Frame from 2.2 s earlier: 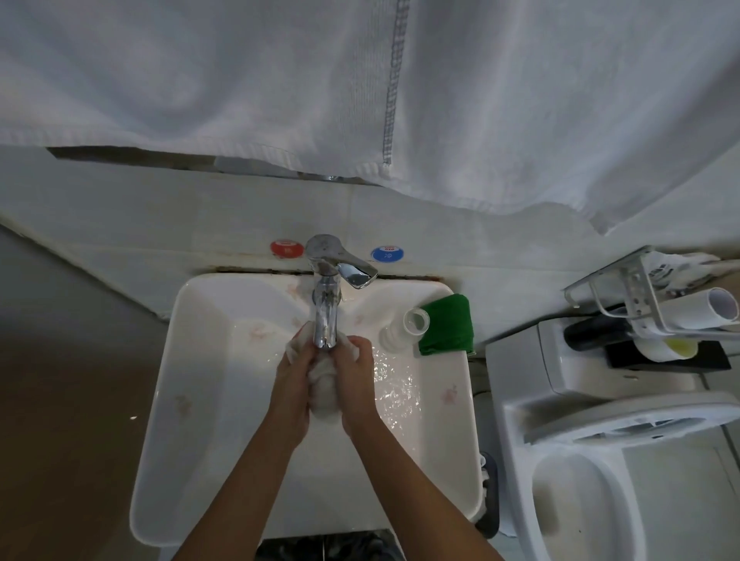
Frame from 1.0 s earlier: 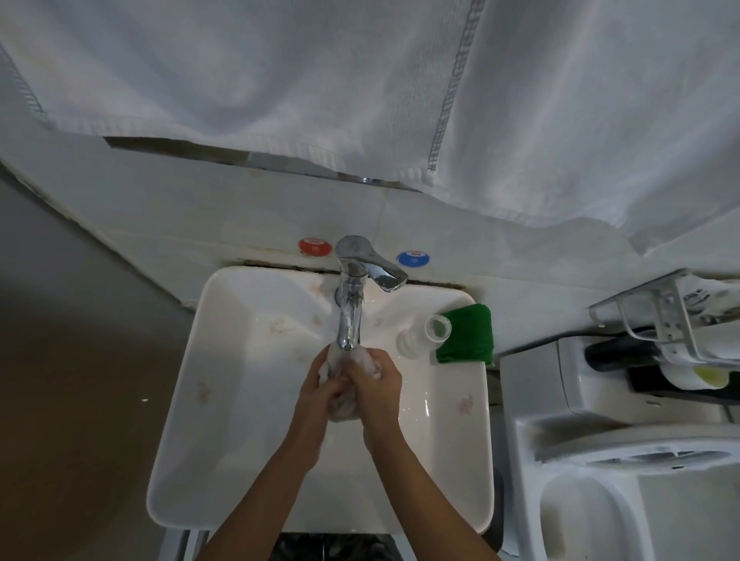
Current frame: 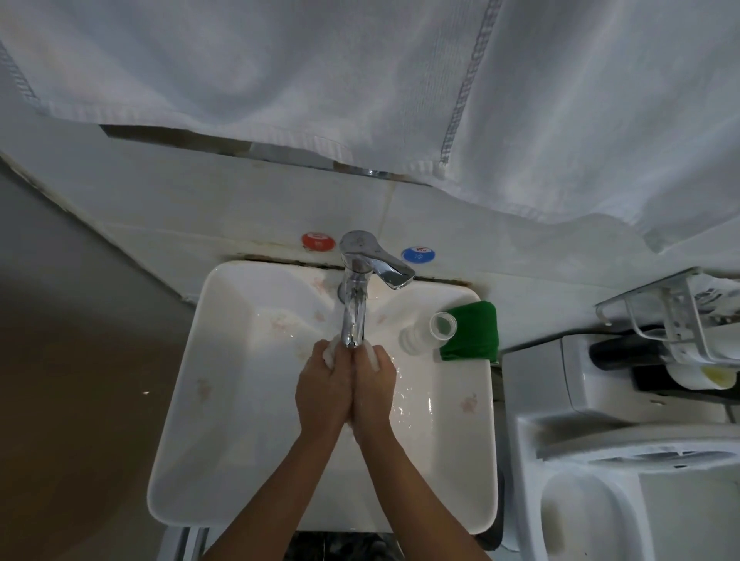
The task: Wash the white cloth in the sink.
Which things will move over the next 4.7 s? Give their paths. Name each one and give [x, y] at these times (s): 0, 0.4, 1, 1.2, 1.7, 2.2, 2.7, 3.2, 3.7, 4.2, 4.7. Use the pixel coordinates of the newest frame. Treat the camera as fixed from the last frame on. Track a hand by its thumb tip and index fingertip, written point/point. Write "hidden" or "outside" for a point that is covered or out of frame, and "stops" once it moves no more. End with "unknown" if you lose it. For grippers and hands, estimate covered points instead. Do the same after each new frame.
white cloth: [349, 361] [347, 360] [342, 370] [334, 364] [342, 374] [342, 370] [351, 371] [343, 371] [348, 379] [347, 382] [338, 390]
left hand: [342, 338]/[344, 353] [334, 337]/[345, 353] [317, 358]/[319, 358] [339, 356]/[324, 330] [326, 337]/[337, 352] [326, 326]/[334, 349] [336, 340]/[341, 356] [313, 325]/[325, 334] [336, 355]/[340, 336] [347, 350]/[358, 368] [348, 357]/[347, 359]
right hand: [350, 343]/[345, 363] [355, 339]/[350, 354] [368, 346]/[367, 359] [350, 351]/[343, 351] [363, 342]/[351, 359] [358, 343]/[349, 360] [365, 334]/[359, 348] [351, 343]/[343, 353] [360, 339]/[352, 343] [361, 341]/[346, 339] [336, 355]/[335, 359]

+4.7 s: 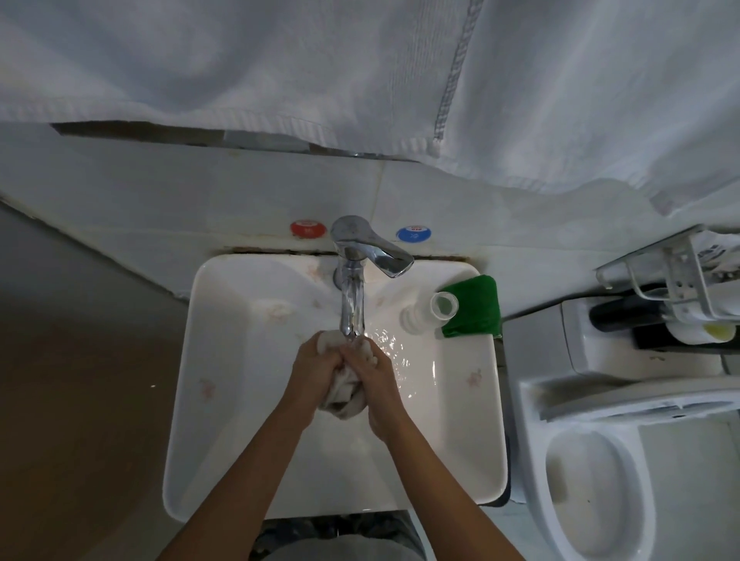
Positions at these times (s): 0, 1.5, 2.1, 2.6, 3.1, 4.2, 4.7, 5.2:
white cloth: [343, 379] [346, 360] [348, 364] [353, 361] [354, 349] [366, 355] [359, 348] [342, 360]
left hand: [351, 345]/[349, 347] [344, 341]/[336, 322] [351, 346]/[352, 331] [329, 329]/[341, 336] [344, 330]/[352, 349] [350, 334]/[340, 317] [336, 328]/[348, 352] [336, 333]/[328, 327]
right hand: [338, 345]/[337, 349] [354, 330]/[343, 328] [344, 335]/[340, 347] [380, 320]/[347, 339] [360, 337]/[353, 348] [369, 328]/[357, 336] [358, 335]/[353, 353] [341, 337]/[340, 345]

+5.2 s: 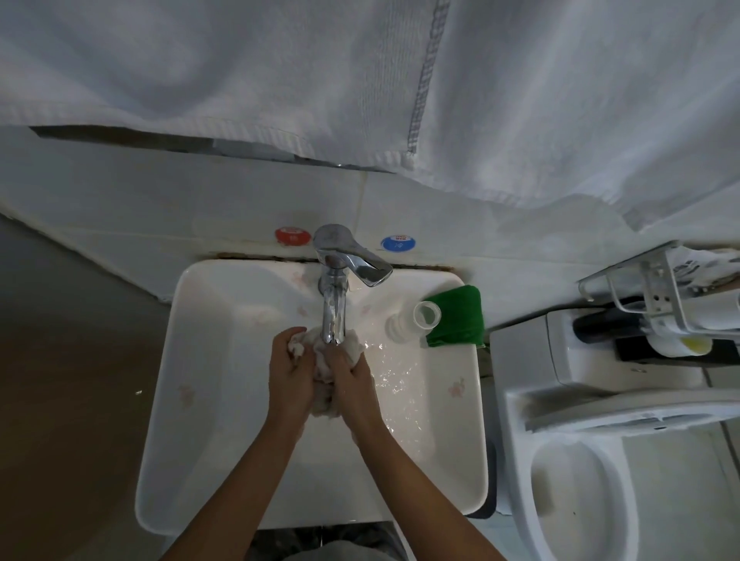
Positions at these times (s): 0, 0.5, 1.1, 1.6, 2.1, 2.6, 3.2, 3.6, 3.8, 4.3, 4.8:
white cloth: [324, 368] [326, 370] [333, 371] [331, 356] [334, 368] [339, 366] [333, 353] [332, 358] [330, 367] [332, 370] [333, 375]
left hand: [318, 341]/[310, 334] [319, 339]/[316, 338] [336, 354]/[322, 324] [330, 335]/[324, 339] [317, 326]/[331, 338] [320, 330]/[301, 317] [332, 335]/[338, 344] [315, 335]/[330, 348] [323, 336]/[322, 344] [335, 356]/[325, 331] [321, 338]/[322, 348]
right hand: [323, 345]/[323, 352] [314, 387]/[307, 363] [330, 339]/[335, 327] [343, 336]/[335, 348] [343, 323]/[336, 332] [342, 341]/[333, 342] [338, 338]/[327, 362] [341, 343]/[335, 358] [325, 336]/[321, 344] [335, 354]/[342, 330] [329, 340]/[325, 336]

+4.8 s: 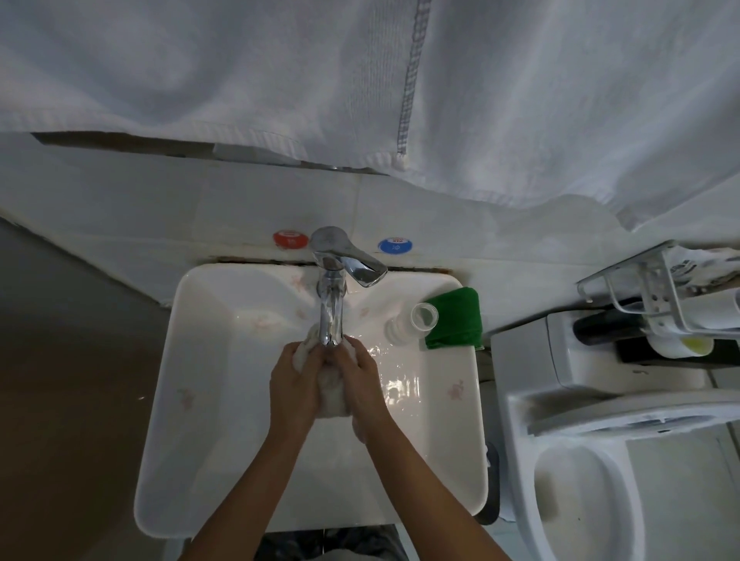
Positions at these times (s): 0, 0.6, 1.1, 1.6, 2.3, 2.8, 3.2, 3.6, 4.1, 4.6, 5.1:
white cloth: [331, 377] [346, 361] [331, 357] [335, 355] [332, 376] [348, 359] [336, 373] [328, 366] [345, 369] [326, 362] [343, 366]
left hand: [319, 340]/[320, 350] [332, 345]/[313, 331] [319, 345]/[324, 360] [330, 336]/[297, 326] [309, 337]/[325, 355] [337, 341]/[329, 337] [319, 336]/[321, 353] [307, 333]/[321, 348] [331, 356]/[338, 350] [333, 343]/[312, 339] [333, 337]/[332, 348]
right hand: [327, 342]/[323, 338] [359, 343]/[372, 319] [332, 342]/[328, 366] [351, 335]/[356, 323] [323, 342]/[329, 335] [369, 328]/[356, 331] [339, 328]/[320, 349] [328, 337]/[332, 326] [334, 339]/[333, 358] [337, 348]/[323, 359] [339, 335]/[323, 353]

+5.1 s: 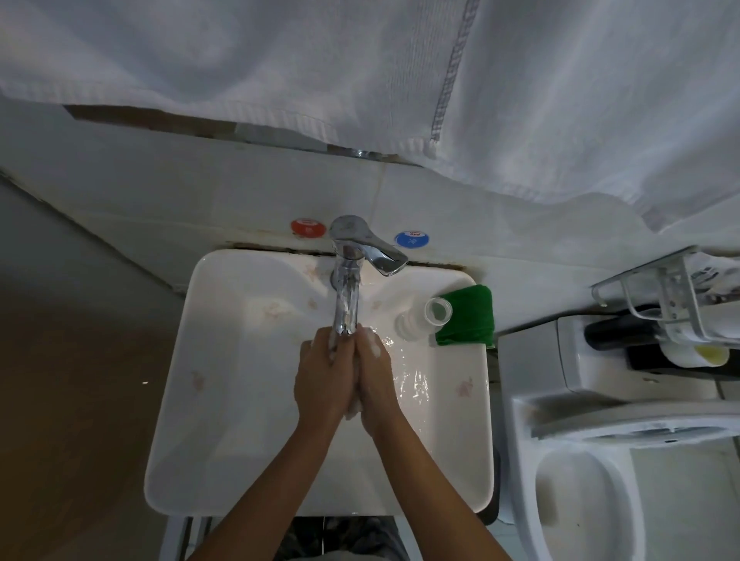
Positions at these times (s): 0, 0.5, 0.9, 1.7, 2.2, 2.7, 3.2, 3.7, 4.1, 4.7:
white cloth: [355, 356] [338, 350] [345, 342] [338, 345] [341, 364] [345, 356] [346, 369] [341, 370] [336, 359] [351, 352]
left hand: [347, 327]/[345, 338] [317, 323]/[334, 343] [325, 317]/[321, 329] [329, 325]/[345, 339] [336, 320]/[338, 331] [326, 318]/[323, 309] [347, 329]/[340, 327] [331, 328]/[341, 349] [313, 322]/[326, 331] [349, 352]/[340, 310]
right hand: [352, 325]/[336, 342] [342, 327]/[343, 332] [329, 343]/[366, 316] [333, 337]/[334, 353] [341, 333]/[351, 326] [358, 322]/[354, 319] [351, 321]/[336, 328] [337, 330]/[329, 345] [333, 324]/[351, 308] [352, 318]/[369, 310]

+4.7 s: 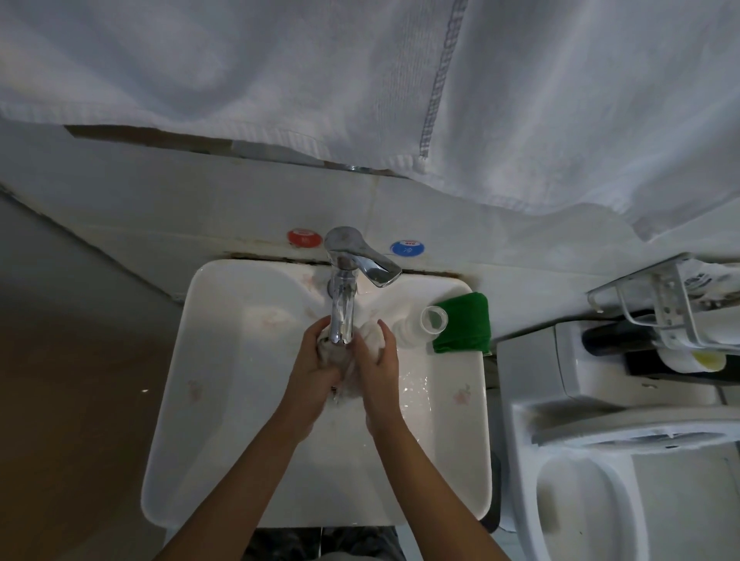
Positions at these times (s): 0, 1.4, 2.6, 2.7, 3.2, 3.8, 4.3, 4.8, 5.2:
white cloth: [347, 361] [345, 369] [343, 365] [341, 372] [339, 362] [335, 366] [336, 364] [331, 363] [339, 378]
left hand: [345, 362]/[336, 319] [324, 331]/[329, 362] [331, 343]/[339, 363] [341, 335]/[341, 353] [334, 327]/[318, 331] [337, 335]/[314, 327] [331, 335]/[330, 349] [318, 335]/[323, 356] [343, 347]/[339, 334]
right hand: [348, 328]/[366, 318] [335, 330]/[328, 334] [341, 345]/[341, 363] [341, 338]/[335, 339] [349, 327]/[338, 328] [344, 331]/[343, 320] [336, 338]/[327, 354] [333, 338]/[335, 336] [349, 339]/[336, 344]

